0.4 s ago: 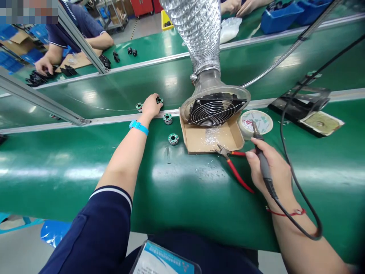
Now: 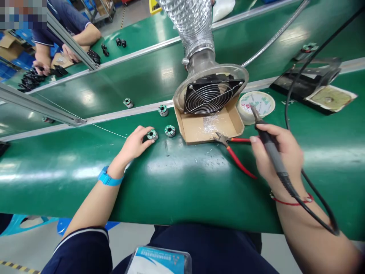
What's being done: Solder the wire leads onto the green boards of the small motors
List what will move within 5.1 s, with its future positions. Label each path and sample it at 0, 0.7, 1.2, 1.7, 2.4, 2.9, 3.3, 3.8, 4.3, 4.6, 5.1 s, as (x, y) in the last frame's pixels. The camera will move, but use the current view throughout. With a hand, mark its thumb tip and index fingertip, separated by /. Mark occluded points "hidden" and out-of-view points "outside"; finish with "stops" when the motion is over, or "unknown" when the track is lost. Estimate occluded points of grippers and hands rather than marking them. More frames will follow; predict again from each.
soldering iron: (271, 151) (245, 177) (240, 180) (239, 185) (233, 179) (257, 199) (256, 201) (250, 191) (281, 146) (267, 146) (269, 169)
red-handled cutting pliers: (230, 147) (230, 147) (230, 147) (230, 147) (230, 147) (230, 147) (230, 147) (230, 147) (230, 147) (234, 145) (231, 177)
small motor with green board: (152, 135) (208, 183) (210, 185) (210, 187) (203, 166) (203, 166) (203, 166) (203, 166) (203, 166) (205, 175) (199, 173)
thin solder wire: (97, 126) (97, 126) (97, 126) (97, 126) (126, 132) (136, 120) (137, 133) (96, 109) stops
left hand: (154, 140)/(155, 130) (216, 199)/(215, 176) (219, 205)/(214, 178) (219, 203)/(216, 178) (188, 166)/(190, 165) (187, 166)/(192, 170) (192, 167)/(195, 171) (198, 170)/(205, 159) (202, 173)/(206, 157) (198, 178)/(212, 167) (209, 183)/(201, 168)
right hand: (250, 140)/(254, 126) (216, 173)/(212, 152) (214, 176)/(209, 159) (214, 177)/(211, 167) (217, 171)/(211, 150) (235, 192)/(234, 181) (233, 193)/(235, 184) (235, 185)/(236, 179) (259, 142)/(259, 126) (232, 168)/(251, 136) (242, 187)/(241, 168)

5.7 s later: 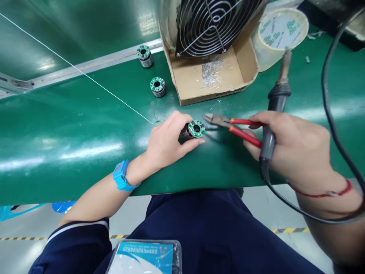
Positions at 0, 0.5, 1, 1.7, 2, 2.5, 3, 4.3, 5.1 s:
soldering iron: (274, 118) (283, 82) (295, 86) (302, 99) (307, 121) (275, 139) (266, 143) (252, 147) (242, 146)
red-handled cutting pliers: (233, 126) (241, 97) (244, 95) stops
small motor with green board: (194, 129) (116, 41) (99, 37) (67, 31) stops
small motor with green board: hidden outside outside (114, 60) (156, 110) (226, 148) (228, 155) (233, 151) (208, 134)
left hand: (203, 138)/(193, 126) (127, 46)/(119, 39) (120, 33)/(102, 10) (131, 79)/(129, 70) (161, 126)/(160, 109) (220, 165)/(219, 135) (226, 172)/(219, 146) (217, 169)/(217, 145) (205, 145)/(197, 132)
right hand: (238, 134)/(250, 119) (240, 98)/(253, 80) (279, 81)/(279, 62) (277, 84)/(289, 69) (260, 106)/(266, 77) (224, 136)/(224, 101) (222, 141)/(217, 113) (225, 139)/(214, 124) (209, 142)/(211, 118)

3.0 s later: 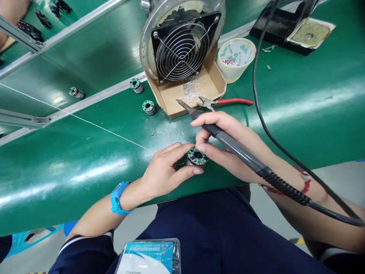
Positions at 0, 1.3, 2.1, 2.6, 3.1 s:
soldering iron: (231, 145) (224, 148) (217, 149) (204, 148) (195, 140)
small motor with green board: (197, 158) (200, 154) (181, 144) (177, 140) (178, 136)
thin solder wire: (80, 119) (80, 119) (80, 119) (74, 104) (75, 113)
left hand: (208, 172)/(202, 151) (203, 171)/(203, 150) (192, 151)/(183, 142) (177, 140)/(179, 138) (170, 148)/(168, 130)
right hand: (200, 147)/(192, 126) (204, 145)/(191, 134) (193, 149)/(189, 130) (183, 147)/(183, 126) (187, 139)/(180, 130)

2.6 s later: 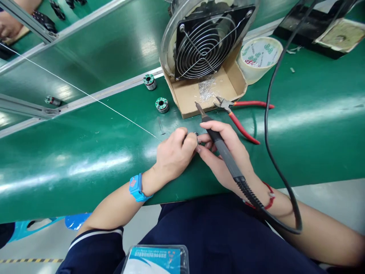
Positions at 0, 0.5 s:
soldering iron: (222, 150) (211, 141)
thin solder wire: (88, 96) (90, 105)
left hand: (191, 140)/(194, 138) (182, 147)/(182, 129)
right hand: (198, 148)/(200, 126) (203, 139)/(194, 129)

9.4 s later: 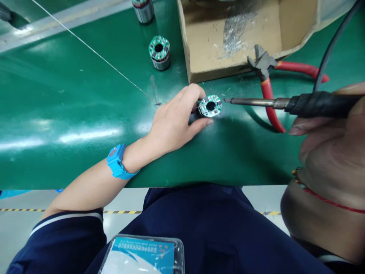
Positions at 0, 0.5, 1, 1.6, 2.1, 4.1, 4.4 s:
soldering iron: hidden hidden (360, 74) outside (299, 100) (364, 75) outside
red-handled cutting pliers: (273, 76) (273, 76) (273, 76) (273, 76) (261, 102) (275, 76) (275, 76)
small motor with green board: (209, 107) (205, 109) (205, 109) (205, 109) (201, 113) (218, 128) (210, 129)
small motor with green board: hidden outside outside (136, 31) stops
left hand: (205, 123)/(204, 104) outside outside (144, 75)/(144, 68) (206, 123)/(211, 100) (211, 139)/(246, 118) (203, 136)/(229, 117)

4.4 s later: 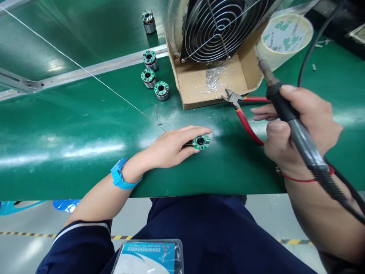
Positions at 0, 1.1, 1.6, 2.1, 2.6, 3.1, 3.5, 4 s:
soldering iron: (297, 129) (241, 133) (238, 134) (285, 96) (290, 106) (299, 95) (286, 98) (280, 141)
small motor with green board: (200, 142) (194, 134) (194, 134) (193, 134) (119, 31) (102, 36) stops
small motor with green board: (148, 21) (148, 21) (148, 21) (148, 21) (148, 21) outside (138, 101) (208, 147)
thin solder wire: (86, 70) (130, 96) (132, 98) hidden hidden hidden hidden hidden
left hand: (196, 147)/(214, 132) (178, 135)/(183, 139) (179, 134)/(183, 139) (192, 143)/(196, 126) (129, 44)/(120, 33) (90, 37)/(82, 34) (143, 120)/(144, 107) (219, 164)/(217, 141)
right hand: (262, 123)/(271, 91) (243, 125)/(234, 122) (240, 126)/(233, 126) (258, 106)/(266, 79) (266, 101)/(284, 65) (274, 91)/(298, 51) (271, 90)/(278, 69) (230, 140)/(241, 106)

